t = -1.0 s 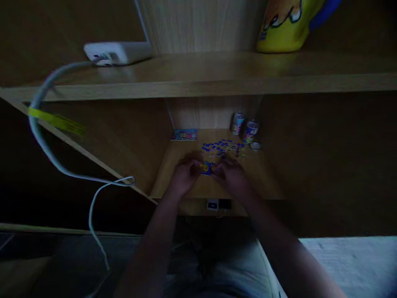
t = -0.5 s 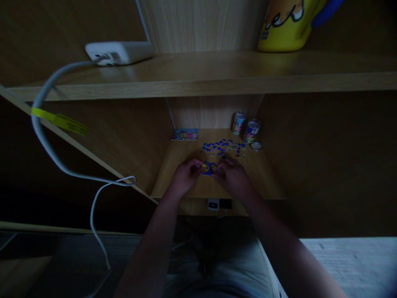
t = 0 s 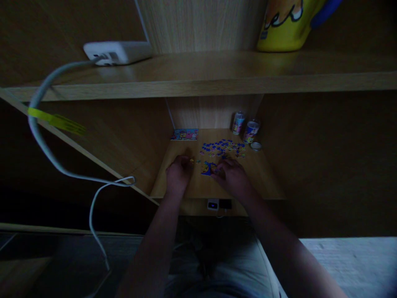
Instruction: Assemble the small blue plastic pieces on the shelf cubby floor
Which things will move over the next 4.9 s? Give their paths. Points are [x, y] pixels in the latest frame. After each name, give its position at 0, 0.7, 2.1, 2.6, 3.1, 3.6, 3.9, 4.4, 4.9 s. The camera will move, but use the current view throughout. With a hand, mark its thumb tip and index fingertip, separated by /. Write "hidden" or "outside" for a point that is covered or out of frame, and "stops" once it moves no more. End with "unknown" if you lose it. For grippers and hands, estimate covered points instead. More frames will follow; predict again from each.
left hand: [189, 162]/[188, 160] [192, 168]/[197, 162] [209, 174]/[214, 171] [206, 173]/[213, 171] stops
right hand: [213, 174]/[218, 173] [213, 174]/[218, 173] [215, 176]/[217, 174] [223, 167]/[219, 170] [221, 168]/[218, 166] [220, 169]/[220, 171] [221, 169]/[221, 172] [227, 167]/[226, 167] [224, 171]/[218, 166]

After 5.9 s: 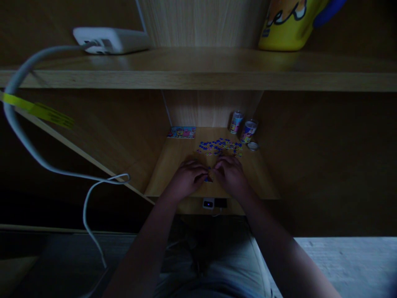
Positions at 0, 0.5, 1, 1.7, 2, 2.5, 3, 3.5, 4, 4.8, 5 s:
left hand: [207, 176]/[210, 177] [207, 177]/[210, 178] [207, 177]/[210, 179] [202, 172]/[206, 172] [201, 172]/[206, 173] [198, 172]/[206, 172] [198, 172]/[205, 174] [199, 172]/[205, 173] [205, 175]/[211, 175] stops
right hand: [215, 169]/[216, 170] [212, 172]/[211, 169] [215, 168]/[214, 169] [210, 174]/[211, 170] [210, 175]/[212, 173] [217, 168]/[216, 168] [218, 167]/[218, 168] [217, 168]/[216, 161] [211, 173]/[212, 170] [218, 167]/[216, 171] [219, 167]/[216, 169]

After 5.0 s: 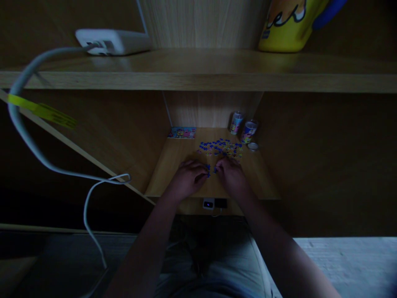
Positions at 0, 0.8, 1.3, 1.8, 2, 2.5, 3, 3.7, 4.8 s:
right hand: [219, 168]/[216, 170] [215, 171]/[212, 171] [215, 173]/[209, 171] [215, 173]/[211, 167] [214, 172]/[211, 167] [211, 174]/[208, 169] [210, 175]/[210, 174] stops

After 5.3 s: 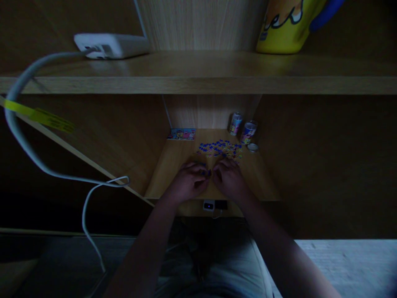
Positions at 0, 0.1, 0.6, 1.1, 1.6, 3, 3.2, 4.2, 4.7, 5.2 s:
left hand: [208, 182]/[206, 186] [208, 182]/[206, 185] [208, 182]/[208, 185] [208, 183]/[210, 184] [207, 179]/[212, 169] [207, 177]/[206, 174] [207, 177]/[206, 174] [204, 175]/[210, 168] [208, 179]/[213, 175] [205, 176]/[208, 171]

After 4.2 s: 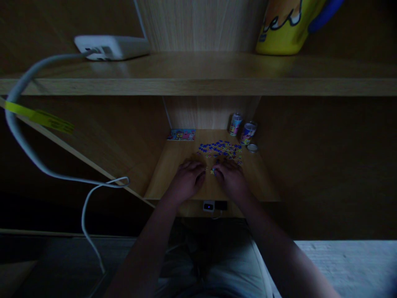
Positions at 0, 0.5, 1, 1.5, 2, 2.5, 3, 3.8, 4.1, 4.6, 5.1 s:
left hand: [204, 175]/[210, 169] [207, 179]/[213, 176] [205, 176]/[208, 171] [203, 176]/[209, 170] [205, 175]/[203, 173] [207, 179]/[205, 175] [206, 178]/[204, 176] [196, 168]/[196, 168] [196, 168]/[197, 169] [202, 171]/[205, 166] [207, 175]/[206, 161]
right hand: [215, 172]/[213, 171] [217, 172]/[214, 173] [216, 172]/[213, 172] [221, 171]/[217, 160] [218, 174]/[214, 169] [210, 178]/[209, 178] [210, 178]/[210, 179] [216, 172]/[214, 174] [212, 179]/[205, 178] [212, 176]/[208, 169] [211, 172]/[217, 158]

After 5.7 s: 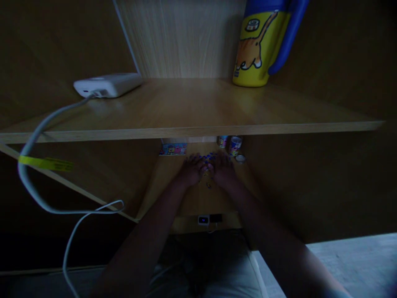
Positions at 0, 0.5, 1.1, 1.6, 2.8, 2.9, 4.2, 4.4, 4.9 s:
pile of loose blue puzzle pieces: [208, 161] [201, 162] [196, 165] [197, 164] [198, 164] [199, 164] [192, 163] [193, 161] [200, 160]
left hand: [206, 167]/[206, 160] [204, 174]/[198, 163] [199, 180]/[189, 169] [196, 175]/[186, 165] [176, 184]/[181, 171] [175, 185]/[181, 172] [210, 192]/[195, 174] [195, 178]/[188, 167] [191, 156]/[190, 150]
right hand: [210, 165]/[217, 155] [203, 163]/[209, 153] [199, 160]/[204, 154] [204, 160]/[207, 154] [180, 184]/[191, 169] [184, 182]/[195, 168] [195, 163]/[196, 154] [202, 162]/[206, 153] [184, 182]/[191, 166]

